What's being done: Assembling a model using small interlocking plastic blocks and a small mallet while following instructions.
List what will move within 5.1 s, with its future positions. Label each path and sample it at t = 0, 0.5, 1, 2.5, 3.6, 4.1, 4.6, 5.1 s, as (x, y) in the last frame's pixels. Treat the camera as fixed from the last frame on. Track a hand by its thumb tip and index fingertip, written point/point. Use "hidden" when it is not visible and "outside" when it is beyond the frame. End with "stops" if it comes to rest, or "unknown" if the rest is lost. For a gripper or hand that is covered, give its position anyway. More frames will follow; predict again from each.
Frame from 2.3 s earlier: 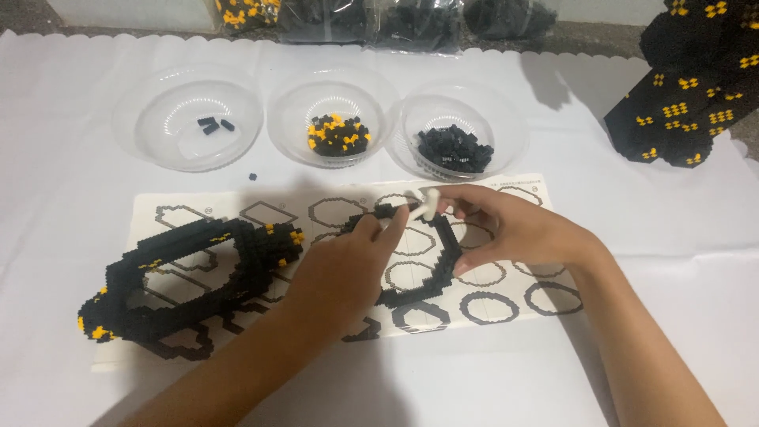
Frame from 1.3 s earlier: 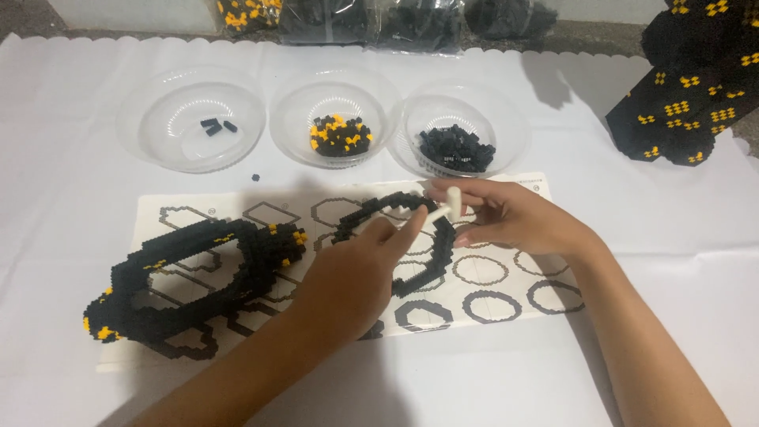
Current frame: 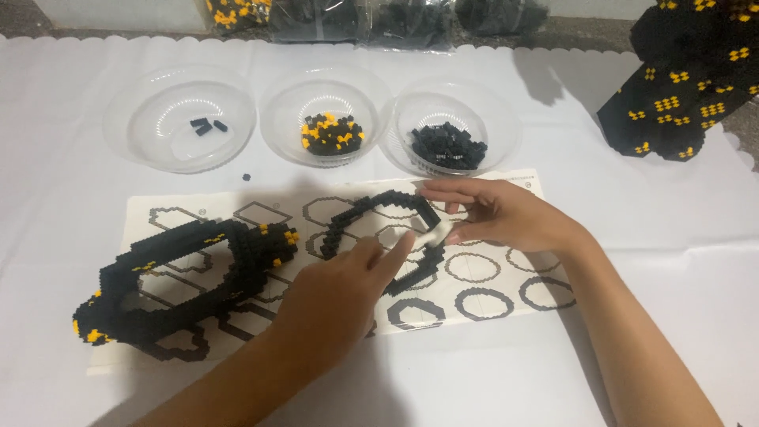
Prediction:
small white mallet: (428, 237) (428, 248) (431, 249) (306, 213) (324, 204) (300, 197) (259, 169) (290, 180)
thin ring of black blocks: (384, 242) (385, 242) (386, 244) (392, 235) (401, 249) (415, 217) (424, 192) (440, 223)
left hand: (350, 299)/(406, 236) (348, 300)/(406, 241) (356, 297)/(404, 249) (334, 226)/(290, 255) (343, 229)/(316, 253) (338, 238)/(291, 256) (348, 242)/(296, 252) (362, 245)/(314, 258)
right hand: (449, 240)/(424, 186) (451, 239)/(423, 185) (451, 239)/(424, 186) (444, 246)/(430, 236) (436, 252)/(414, 236) (433, 275)/(410, 251) (407, 240)/(397, 243) (395, 274)/(398, 219)

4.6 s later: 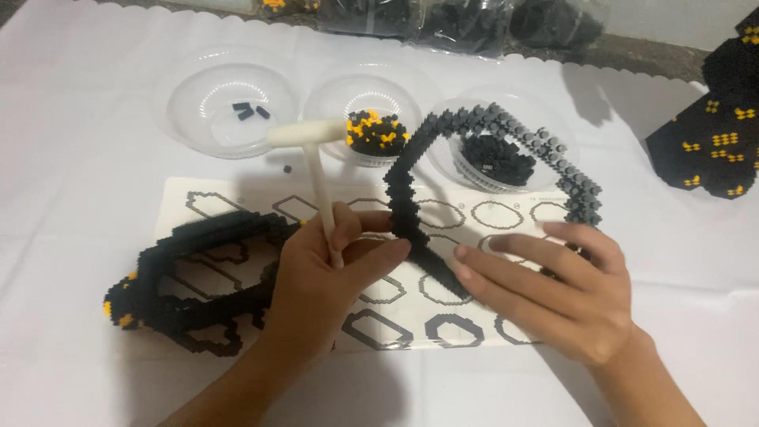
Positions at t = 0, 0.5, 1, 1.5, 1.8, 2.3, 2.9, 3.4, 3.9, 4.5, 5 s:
small white mallet: (315, 166) (345, 181) (362, 207) (353, 192) (353, 191) (352, 189) (364, 196) (373, 194) (373, 196) (364, 195) (365, 189)
thin ring of black blocks: (492, 210) (500, 243) (511, 263) (501, 264) (504, 268) (494, 265) (496, 260) (494, 266) (498, 264) (498, 279) (476, 269)
left hand: (399, 252)/(345, 257) (413, 257)/(363, 266) (425, 264)/(420, 257) (421, 261)/(414, 263) (424, 264)/(417, 257) (420, 258)/(414, 257) (417, 258)/(397, 271) (414, 259)/(409, 269) (414, 257)/(416, 260) (421, 270)/(369, 278) (420, 260)/(382, 272)
right hand: (469, 259)/(460, 261) (442, 290)/(449, 232) (444, 273)/(452, 252) (436, 274)/(442, 264) (439, 266)/(447, 274) (439, 265)/(439, 275) (442, 264)/(435, 255) (441, 268)/(438, 260) (435, 273)/(442, 254) (433, 274)/(466, 286) (431, 276)/(463, 295)

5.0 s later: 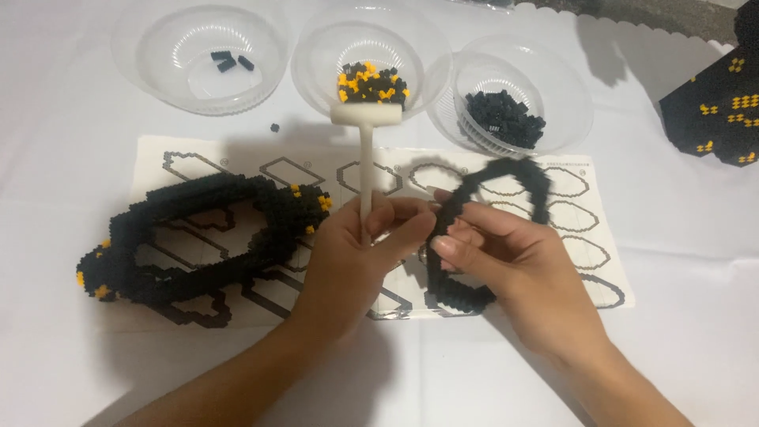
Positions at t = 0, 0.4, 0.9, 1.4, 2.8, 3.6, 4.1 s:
small white mallet: (366, 145) (364, 144) (372, 181) (368, 150) (385, 146) (393, 135) (378, 133)
thin ring of black blocks: (489, 235) (506, 237) (499, 206) (523, 254) (510, 266) (501, 268) (516, 244)
left hand: (427, 225)/(385, 238) (430, 224)/(380, 239) (438, 233)/(388, 247) (438, 234)/(395, 257) (426, 229)/(362, 253) (426, 228)/(422, 224) (425, 224)/(358, 241)
right hand: (438, 242)/(473, 262) (431, 250)/(437, 265) (463, 242)/(465, 201) (465, 228)/(458, 205) (441, 246)/(447, 250) (430, 251)/(440, 261) (452, 242)/(444, 256)

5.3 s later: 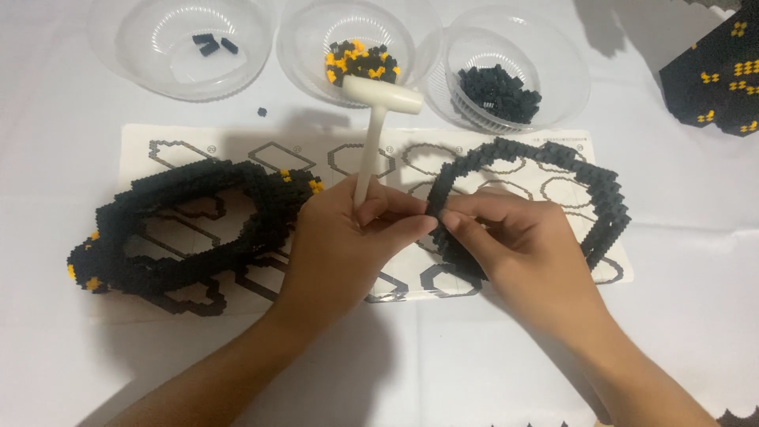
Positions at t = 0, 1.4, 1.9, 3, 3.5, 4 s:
left hand: (429, 222)/(417, 212) (428, 221)/(374, 228) (428, 222)/(410, 222) (430, 224)/(407, 227) (428, 225)/(410, 224) (429, 224)/(417, 220)
right hand: (451, 216)/(429, 224) (456, 222)/(427, 220) (454, 220)/(427, 231) (455, 220)/(431, 231) (454, 220)/(434, 240) (456, 222)/(440, 246)

